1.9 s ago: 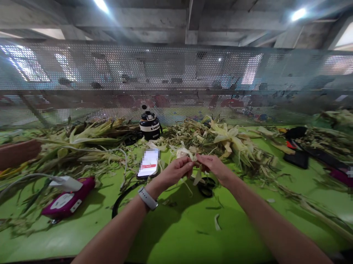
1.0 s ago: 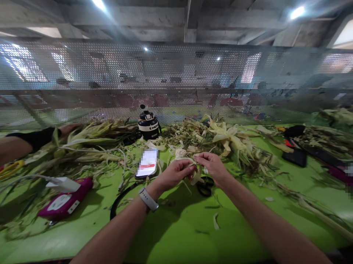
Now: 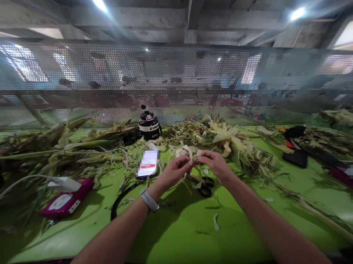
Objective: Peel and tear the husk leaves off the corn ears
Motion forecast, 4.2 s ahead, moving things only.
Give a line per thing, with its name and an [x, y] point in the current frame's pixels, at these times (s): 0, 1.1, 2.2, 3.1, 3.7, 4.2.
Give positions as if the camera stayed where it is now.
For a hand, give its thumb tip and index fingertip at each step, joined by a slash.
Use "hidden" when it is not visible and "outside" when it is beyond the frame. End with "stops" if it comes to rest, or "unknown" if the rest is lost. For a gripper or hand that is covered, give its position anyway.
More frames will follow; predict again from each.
small corn ear piece with pale husk leaves: [195, 165] [194, 166] [188, 167] [194, 162] [194, 161] [193, 156]
left hand: [195, 164]/[193, 168] [191, 159]/[190, 163] [190, 156]/[186, 163] [193, 164]/[191, 170] [193, 160]/[194, 168] [196, 162]/[195, 166]
right hand: [196, 158]/[199, 162] [195, 162]/[197, 167] [189, 169]/[191, 167] [195, 158]/[199, 161] stops

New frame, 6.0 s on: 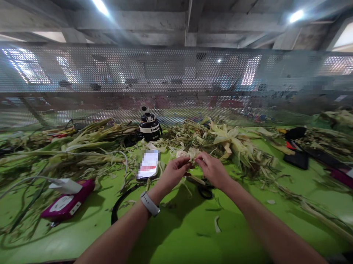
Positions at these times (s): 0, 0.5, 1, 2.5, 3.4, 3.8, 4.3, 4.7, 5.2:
small corn ear piece with pale husk leaves: [192, 161] [192, 161] [192, 160] [194, 164] [193, 162] [193, 161] [187, 168] [194, 160] [194, 162]
left hand: [194, 165]/[194, 161] [192, 162]/[186, 155] [193, 161]/[185, 150] [197, 166]/[192, 163] [196, 164]/[194, 163] [195, 162]/[192, 163] [188, 157]/[186, 157] [195, 164]/[194, 162] [197, 166]/[193, 164]
right hand: [196, 160]/[196, 163] [196, 159]/[196, 162] [199, 157]/[198, 159] [197, 159]/[196, 162] [197, 159]/[196, 161] [196, 160]/[195, 162] [189, 174]/[187, 175] [198, 157]/[197, 159] [197, 157]/[198, 160]

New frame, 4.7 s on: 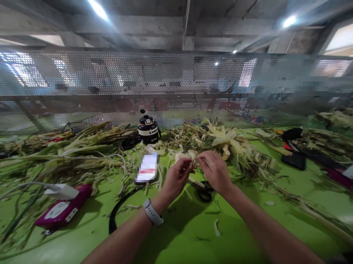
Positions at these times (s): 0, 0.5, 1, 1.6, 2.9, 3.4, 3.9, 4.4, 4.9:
small corn ear piece with pale husk leaves: [194, 162] [194, 164] [196, 168] [196, 168] [192, 169] [189, 168] [188, 169] [187, 167] [188, 164]
left hand: [194, 166]/[193, 164] [196, 168]/[193, 166] [191, 164]/[188, 163] [192, 168]/[190, 167] [191, 165]/[187, 164] [190, 164]/[185, 160] [189, 163]/[185, 161] [189, 163]/[185, 160] [189, 163]/[185, 157]
right hand: [197, 159]/[196, 161] [196, 159]/[197, 162] [198, 154]/[193, 162] [198, 167]/[199, 162] [196, 170]/[193, 169] [194, 168]/[194, 170] [192, 169]/[192, 169] [192, 168]/[191, 168] [195, 165]/[195, 167]

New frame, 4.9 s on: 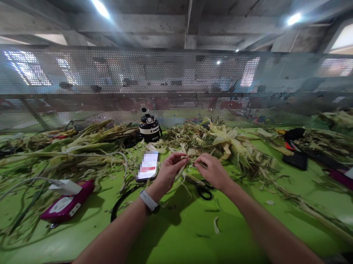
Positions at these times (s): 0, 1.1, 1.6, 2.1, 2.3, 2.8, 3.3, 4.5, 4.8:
small corn ear piece with pale husk leaves: [188, 163] [194, 165] [193, 166] [190, 169] [191, 167] [193, 164] [192, 167] [195, 177] [195, 178]
left hand: [189, 161]/[185, 156] [194, 165]/[192, 159] [193, 165]/[188, 160] [190, 163]/[184, 161] [190, 164]/[185, 163] [194, 167]/[188, 164] [195, 167]/[188, 163] [194, 173]/[190, 172] [195, 173]/[191, 168]
right hand: [195, 164]/[195, 166] [196, 160]/[197, 163] [195, 161]/[197, 160] [200, 168]/[189, 164] [195, 170]/[189, 168] [197, 156]/[193, 160] [193, 165]/[195, 169] stops

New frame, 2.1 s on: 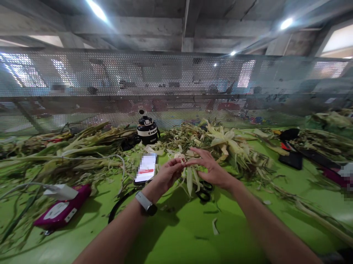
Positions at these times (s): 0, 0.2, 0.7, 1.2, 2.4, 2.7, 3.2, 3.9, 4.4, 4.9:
small corn ear piece with pale husk leaves: [189, 171] [189, 169] [192, 166] [191, 169] [193, 179] [194, 180] [203, 187] [198, 180] [194, 167] [194, 167]
left hand: [188, 165]/[183, 163] [188, 165]/[184, 165] [193, 168]/[187, 165] [194, 168]/[187, 165] [193, 175]/[188, 174] [194, 174]/[189, 170] [204, 189]/[201, 195] [195, 177]/[201, 175] [192, 165]/[190, 168] [195, 167]/[194, 172]
right hand: [199, 169]/[187, 165] [194, 172]/[187, 170] [195, 158]/[191, 162] [191, 167]/[193, 171] [194, 168]/[195, 168] [193, 166]/[195, 168] [191, 164]/[193, 165] [193, 159]/[193, 159] [197, 158]/[193, 158] [200, 153]/[199, 155]

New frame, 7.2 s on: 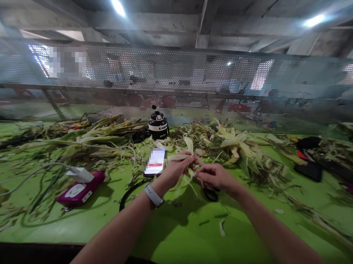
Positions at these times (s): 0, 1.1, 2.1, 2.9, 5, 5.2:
small corn ear piece with pale husk leaves: [192, 160] [207, 173] [205, 172] [196, 165] [164, 168] [118, 172]
left hand: [199, 157]/[197, 158] [213, 175]/[205, 190] [208, 167]/[209, 180] [198, 157]/[199, 163] [161, 153]/[162, 151] [118, 158]/[121, 153]
right hand: [198, 172]/[201, 179] [202, 160]/[202, 161] [206, 166]/[211, 173] [198, 167]/[202, 173] [193, 170]/[198, 180] [194, 170]/[199, 180]

